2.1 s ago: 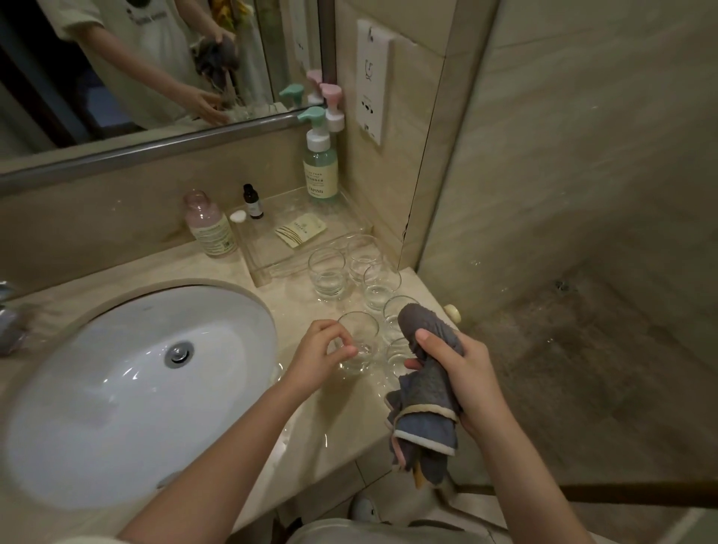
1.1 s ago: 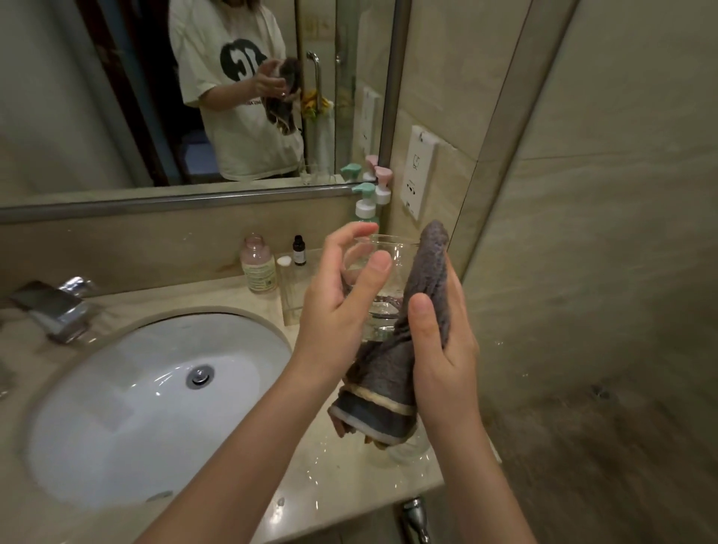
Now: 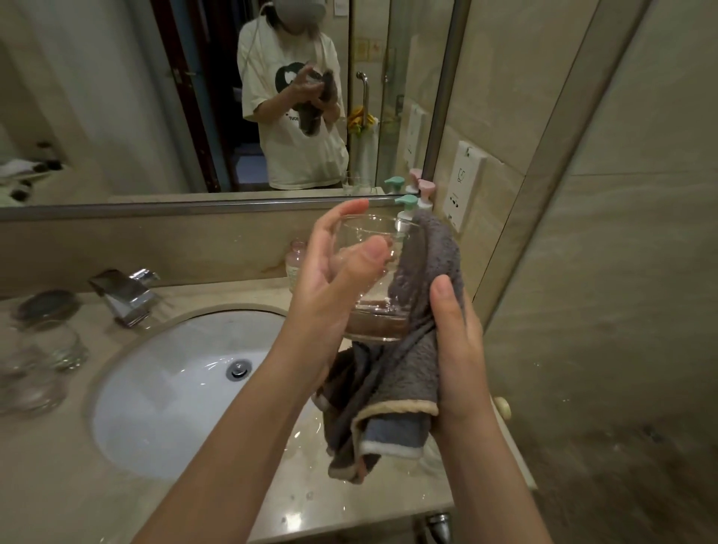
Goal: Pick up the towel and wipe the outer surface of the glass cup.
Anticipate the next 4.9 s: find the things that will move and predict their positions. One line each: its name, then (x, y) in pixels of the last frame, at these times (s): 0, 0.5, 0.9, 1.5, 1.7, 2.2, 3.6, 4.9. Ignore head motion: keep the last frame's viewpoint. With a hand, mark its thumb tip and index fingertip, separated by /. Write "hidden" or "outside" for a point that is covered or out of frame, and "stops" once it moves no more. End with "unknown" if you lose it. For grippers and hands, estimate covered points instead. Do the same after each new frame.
gray rolled towel: (398, 353) (379, 355) (362, 351) (355, 340) (362, 340) (351, 333) outside outside
clear glass cup: (378, 278) (354, 276) (333, 275) (321, 265) (334, 268) (319, 267) outside outside
left hand: (386, 250)/(376, 204) (366, 257)/(346, 198) (356, 262)/(314, 183) (349, 275)/(299, 191) (340, 266)/(312, 193) (334, 267)/(298, 190) outside outside
right hand: (428, 282)/(405, 255) (409, 274)/(390, 247) (383, 275)/(373, 244) (369, 264)/(361, 235) (380, 267)/(367, 248) (361, 265)/(357, 235) (12, 274)/(8, 257) outside

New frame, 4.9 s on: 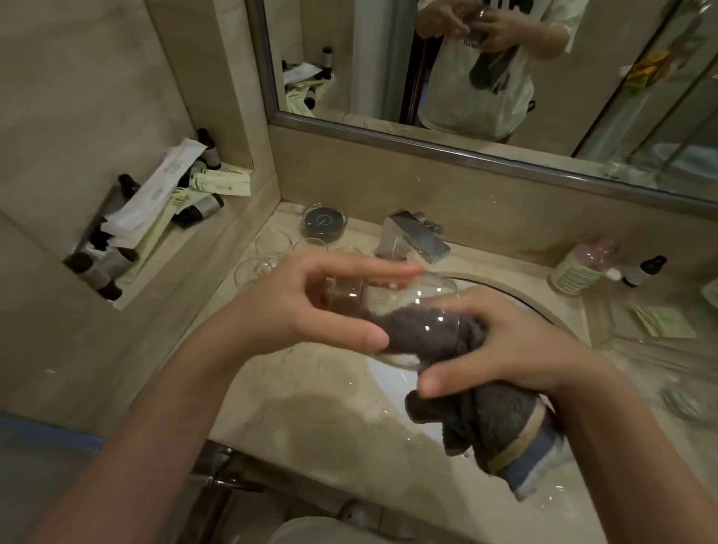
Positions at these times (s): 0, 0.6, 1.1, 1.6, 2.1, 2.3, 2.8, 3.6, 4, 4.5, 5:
gray rolled towel: (477, 393) (484, 421) (539, 469) (593, 503) (625, 500) (591, 465) (510, 426) (404, 409) (390, 432) (362, 428) (363, 442)
clear glass cup: (398, 317) (422, 348) (491, 387) (549, 420) (601, 406) (543, 380) (448, 360) (325, 352) (287, 388) (263, 375) (257, 396)
left hand: (383, 338)/(424, 260) (405, 382)/(444, 304) (464, 395)/(510, 319) (489, 426)/(554, 335) (531, 417)/(594, 314) (506, 370)/(539, 294) (430, 354)/(471, 272) (344, 371)/(369, 289) (294, 395)/(335, 327) (283, 421)/(316, 319) (290, 436)/(331, 336)
right hand: (414, 387)/(400, 352) (437, 406)/(430, 383) (539, 423)/(482, 402) (555, 456)/(522, 434) (603, 420)/(525, 395) (507, 428)/(528, 407) (438, 410)/(464, 390) (366, 371)/(350, 370) (332, 437)/(331, 419) (299, 434)/(308, 400) (287, 430)/(308, 408)

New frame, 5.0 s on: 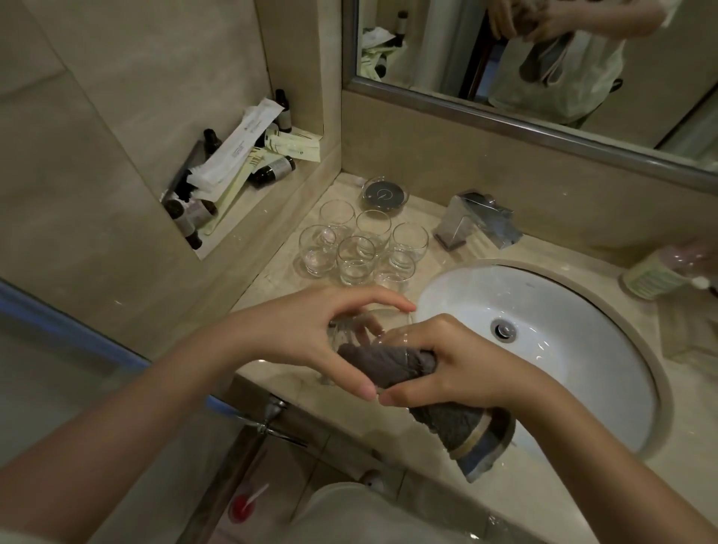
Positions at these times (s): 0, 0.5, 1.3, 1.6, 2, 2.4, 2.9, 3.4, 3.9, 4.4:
gray rolled towel: (447, 409) (428, 373) (394, 353) (390, 358) (407, 352) (503, 372) outside outside outside outside
clear glass cup: (368, 348) (345, 331) (290, 277) (296, 272) (296, 275) (310, 268) hidden hidden hidden hidden
left hand: (377, 393)/(424, 303) (356, 366)/(381, 298) (315, 293)/(286, 258) (316, 291)/(288, 257) (317, 289)/(294, 249) (418, 301)/(417, 268) (658, 405)/(671, 376) outside outside outside
right hand: (374, 387)/(386, 371) (374, 350)/(372, 327) (358, 312)/(368, 315) (358, 314)/(361, 317) (380, 300)/(388, 312) (495, 313)/(493, 321) outside outside outside outside

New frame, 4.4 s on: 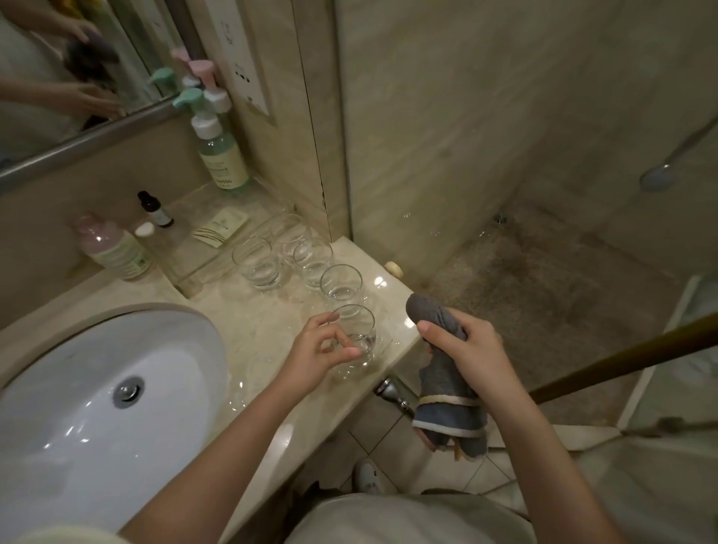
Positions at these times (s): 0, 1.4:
gray rolled towel: (447, 377) (153, 384)
clear glass cup: (353, 334) (39, 316)
left hand: (358, 351)/(351, 351) outside
right hand: (419, 325)/(424, 338) (82, 292)/(110, 196)

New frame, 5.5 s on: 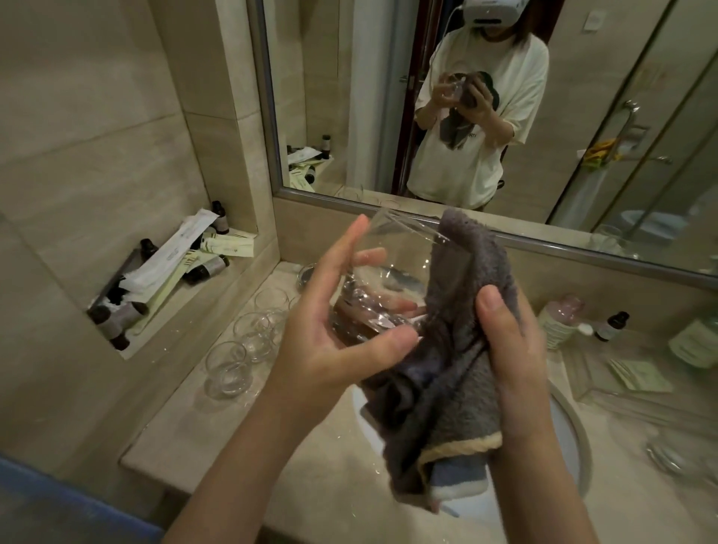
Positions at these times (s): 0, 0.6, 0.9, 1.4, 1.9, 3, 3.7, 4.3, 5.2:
gray rolled towel: (447, 365) (529, 415) (529, 461) (538, 477) (540, 489) (510, 493) (521, 484) (506, 484) (487, 476)
clear glass cup: (387, 280) (425, 329) (437, 385) (441, 409) (450, 402) (447, 403) (449, 390) (435, 391) (418, 392)
left hand: (413, 342)/(370, 212) (404, 347)/(454, 257) (423, 399)/(468, 317) (426, 443)/(466, 331) (440, 431)/(486, 332) (456, 447)/(503, 359) (442, 426)/(491, 345) (440, 433)/(481, 352) (423, 432)/(467, 344)
right hand: (465, 281)/(457, 260) (474, 365)/(429, 347) (455, 425)/(469, 426) (458, 483)/(444, 444) (464, 446)/(461, 436) (460, 446)/(451, 434) (453, 447)/(443, 426) (456, 439)/(459, 433) (432, 447)/(452, 438)

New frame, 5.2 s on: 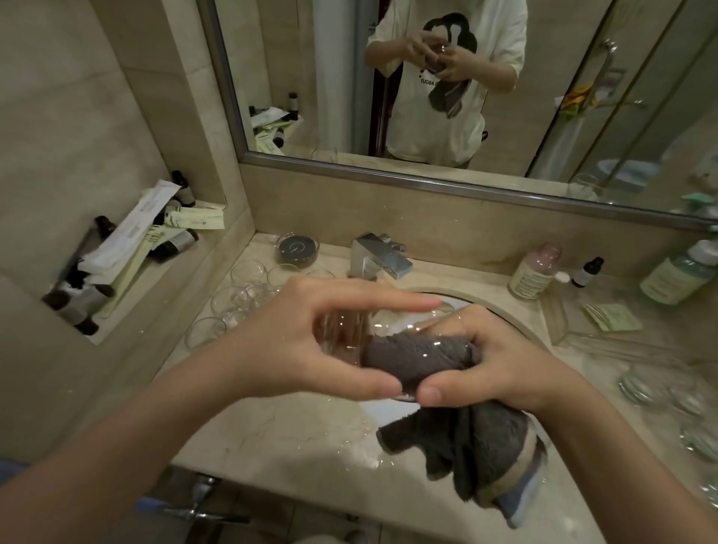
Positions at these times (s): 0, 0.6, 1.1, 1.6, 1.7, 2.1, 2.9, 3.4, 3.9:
gray rolled towel: (466, 421) (491, 418) (444, 403) (379, 376) (365, 378) (352, 378) (358, 386) (354, 393) (352, 404)
clear glass cup: (393, 345) (404, 346) (355, 362) (270, 353) (262, 351) (256, 345) stops
left hand: (399, 384)/(441, 293) (401, 372)/(445, 293) (385, 388)/(415, 311) (285, 369)/(286, 316) (281, 367)/(271, 317) (274, 360)/(252, 322) (267, 365)/(246, 323) (265, 370)/(247, 335) (267, 368)/(245, 330)
right hand: (409, 398)/(431, 388) (419, 399)/(423, 389) (384, 390)/(366, 362) (333, 329)/(347, 340) (316, 332)/(336, 343) (319, 323)/(328, 337) (333, 324)/(343, 348) (332, 335)/(339, 357) (326, 341)/(342, 367)

